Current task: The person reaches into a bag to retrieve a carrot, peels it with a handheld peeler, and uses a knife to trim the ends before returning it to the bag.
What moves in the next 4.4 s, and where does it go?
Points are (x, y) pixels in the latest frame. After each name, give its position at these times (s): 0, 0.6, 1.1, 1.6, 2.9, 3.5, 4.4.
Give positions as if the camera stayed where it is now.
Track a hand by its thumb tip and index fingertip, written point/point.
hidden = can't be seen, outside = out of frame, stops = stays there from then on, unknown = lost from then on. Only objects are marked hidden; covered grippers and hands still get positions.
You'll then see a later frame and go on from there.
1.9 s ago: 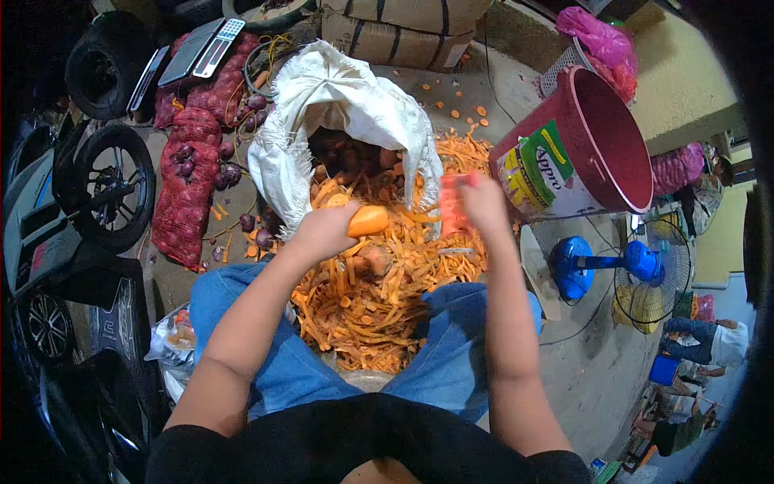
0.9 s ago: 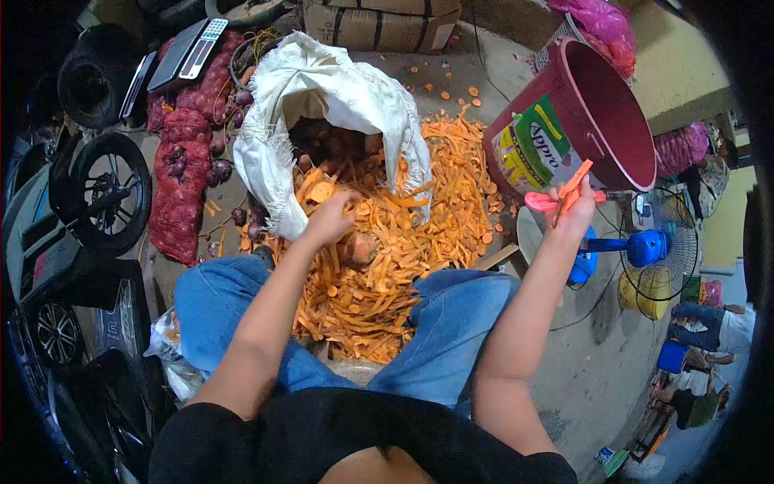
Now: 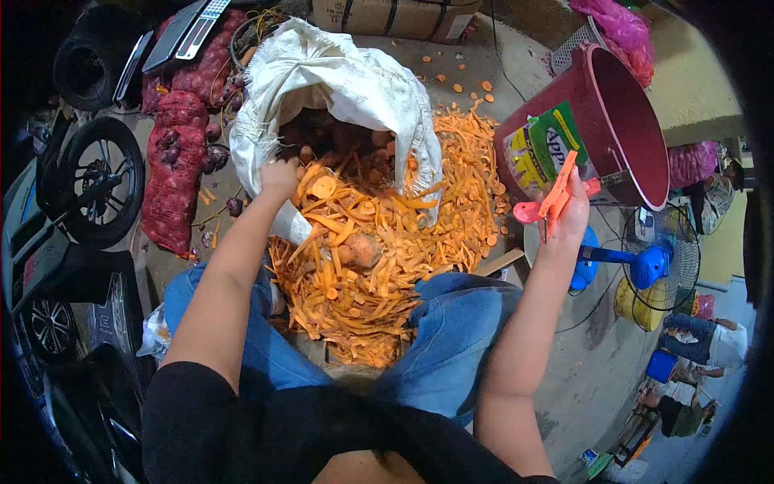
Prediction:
orange plastic peeler: (558, 192) (546, 192) (544, 194) (524, 191) (454, 152) (408, 159) (473, 136)
red-handled knife: (593, 186) (582, 180) (588, 181) (572, 172) (513, 140) (467, 125) (514, 131)
large tapered carrot: hidden hidden (309, 138) (361, 207) (360, 203) (365, 199) (391, 261)
left hand: (298, 173)/(291, 169) (303, 155)/(304, 155) (287, 131)/(298, 111) (340, 188)/(381, 197) (343, 166)/(384, 179) (351, 167)/(388, 174) (396, 218)/(417, 249)
right hand: (578, 170)/(566, 159) (565, 166)/(555, 161) (566, 167)/(557, 160) (552, 161)/(544, 160) (490, 121)/(469, 125) (434, 118)/(418, 134) (508, 120)/(498, 130)

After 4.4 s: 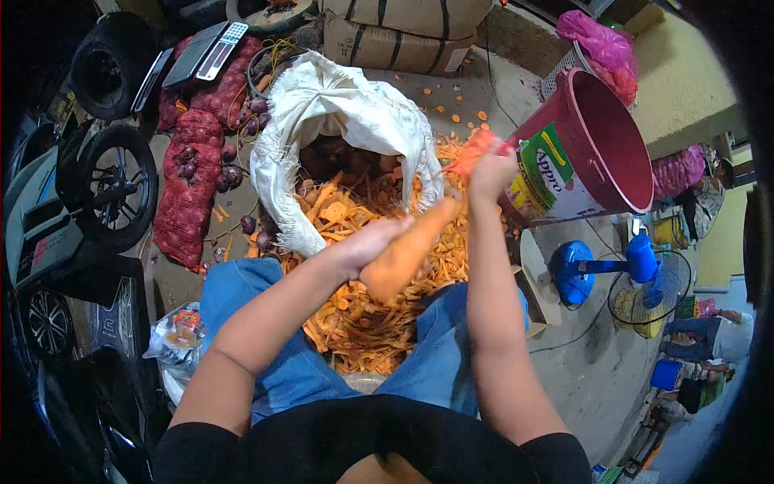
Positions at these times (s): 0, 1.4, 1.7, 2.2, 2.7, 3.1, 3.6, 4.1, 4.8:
orange plastic peeler: (470, 154) (388, 191) (479, 156) (455, 157) (393, 187) (457, 153) (488, 156) (425, 168) (465, 154)
red-handled knife: (504, 148) (425, 153) (520, 148) (492, 146) (435, 150) (506, 142) (527, 151) (465, 147) (503, 146)
large tapered carrot: (408, 252) (381, 225) (398, 228) (397, 234) (382, 222) (388, 210) (404, 237) (389, 230) (401, 229)
left hand: (412, 214)/(429, 242) (374, 179)/(398, 191) (400, 193)/(416, 216) (400, 198)/(417, 218) (370, 175)/(396, 185) (386, 182)/(407, 200) (402, 200)/(417, 226) (394, 190)/(413, 209) (401, 199)/(416, 221)
right hand: (498, 138)/(491, 148) (409, 148)/(408, 155) (504, 141)/(497, 148) (484, 134)/(478, 144) (420, 148)/(419, 158) (485, 129)/(471, 136) (510, 140)/(505, 149) (456, 139)/(453, 147) (491, 138)/(487, 147)

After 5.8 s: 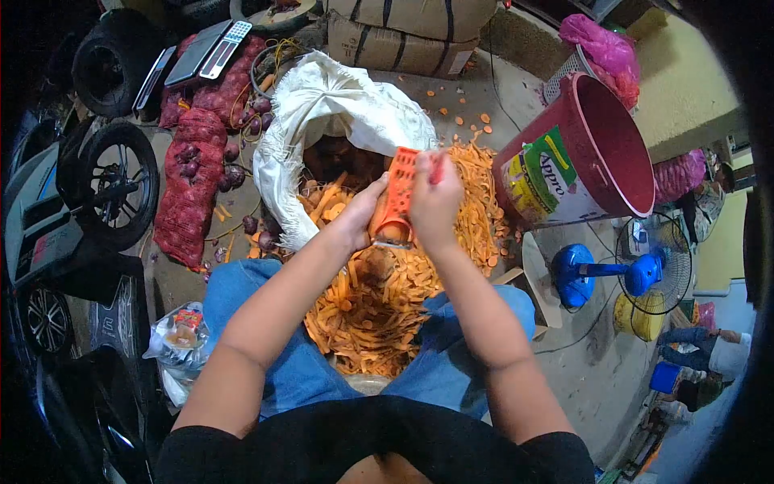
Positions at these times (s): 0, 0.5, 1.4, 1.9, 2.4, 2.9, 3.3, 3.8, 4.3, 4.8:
orange plastic peeler: (398, 194) (482, 156) (420, 181) (401, 196) (476, 156) (463, 159) (439, 168) (484, 156) (441, 177) (446, 190)
red-handled knife: (438, 165) (529, 150) (463, 158) (446, 167) (524, 149) (507, 145) (491, 143) (519, 152) (469, 142) (471, 152)
large tapered carrot: (382, 218) (403, 215) (395, 229) (382, 215) (389, 202) (388, 195) (386, 197) (412, 234) (378, 189) (376, 194)
left hand: (388, 174)/(409, 182) (405, 187)/(423, 206) (395, 183)/(418, 200) (383, 174)/(409, 186) (386, 175)/(400, 191) (385, 170)/(401, 181) (378, 172)/(403, 183) (406, 199)/(426, 222) (391, 181)/(392, 174) (375, 161)/(404, 181)
right hand: (432, 155)/(425, 160) (509, 139)/(497, 144) (452, 149)/(447, 157) (440, 155)/(433, 162) (507, 136)/(494, 145) (490, 134)/(482, 140) (465, 139)/(456, 145) (507, 143)/(500, 154) (456, 137)/(456, 144) (453, 154)/(455, 163)

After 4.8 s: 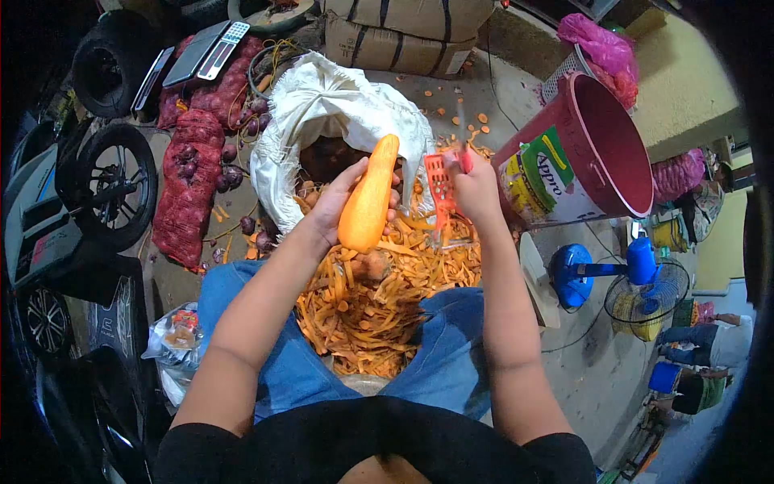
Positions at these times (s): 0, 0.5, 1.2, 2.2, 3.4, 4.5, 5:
orange plastic peeler: (440, 191) (440, 169) (422, 208) (401, 209) (421, 218) (603, 195) (590, 194)
red-handled knife: (466, 152) (488, 140) (421, 168) (430, 129) (422, 178) (643, 208) (630, 202)
large tapered carrot: (369, 196) (375, 204) (372, 172) (394, 170) (382, 187) (571, 171) hidden
left hand: (368, 163)/(397, 182) (365, 172)/(389, 186) (379, 190)/(367, 164) (370, 198)/(374, 162) (374, 217)/(376, 185) (554, 147)/(574, 143) (367, 153)/(372, 140)
right hand: (447, 155)/(449, 164) (465, 139)/(454, 150) (424, 181)/(428, 177) (410, 154)/(394, 153) (422, 186)/(422, 178) (632, 187)/(621, 187) (616, 182)/(607, 179)

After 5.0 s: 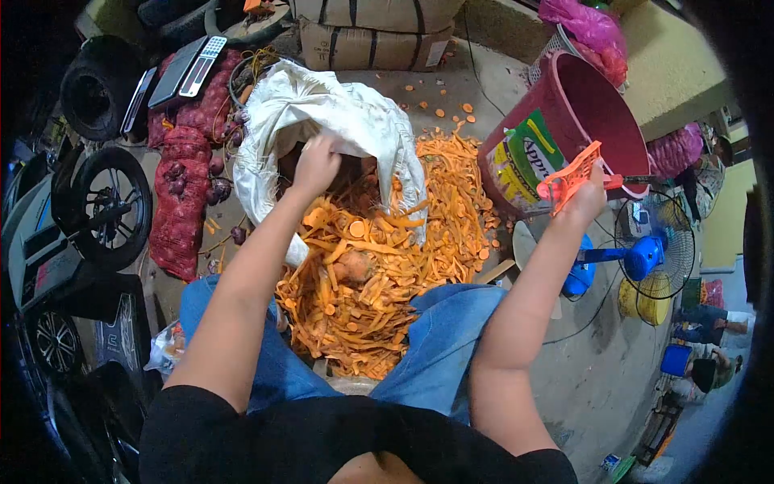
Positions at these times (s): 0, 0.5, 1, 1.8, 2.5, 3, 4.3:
orange plastic peeler: (572, 175) (543, 159) (511, 156) (502, 150) (489, 155) (486, 155) (385, 167)
red-handled knife: (618, 180) (588, 153) (555, 133) (548, 128) (530, 128) (529, 127) (431, 136)
left hand: (334, 155)/(338, 142) (297, 205)/(295, 202) (335, 184)/(333, 174) (313, 174)/(308, 169) (346, 168)/(340, 165) (325, 168)/(320, 173) (333, 186)/(353, 195)
right hand: (600, 160)/(590, 157) (566, 137)/(555, 133) (533, 126)/(524, 128) (522, 121)/(513, 123) (508, 125)/(501, 129) (505, 124)/(498, 128) (404, 133)/(392, 149)

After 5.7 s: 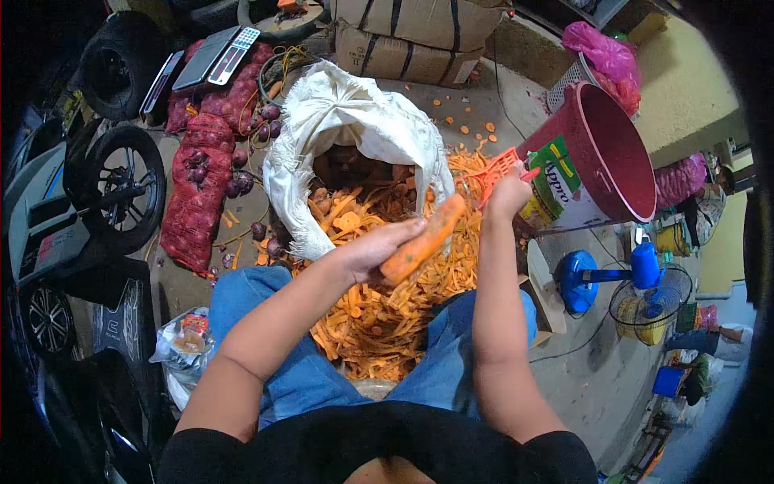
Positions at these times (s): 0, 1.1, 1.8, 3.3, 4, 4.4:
orange plastic peeler: (495, 173) (447, 177) (496, 172) (410, 200) (420, 191) (415, 195)
red-handled knife: (532, 173) (486, 165) (533, 173) (451, 175) (471, 169) (461, 172)
slender blunt carrot: (422, 241) (406, 237) (414, 232) (396, 230) (397, 218) (400, 229)
left hand: (420, 216)/(436, 234) (408, 208)/(423, 228) (409, 207)/(426, 230) (396, 190)/(419, 207) stops
right hand: (516, 161)/(507, 170) (478, 153)/(472, 161) (518, 161)/(510, 166) (437, 168)/(435, 177) (455, 160)/(445, 165) (449, 162)/(443, 170)

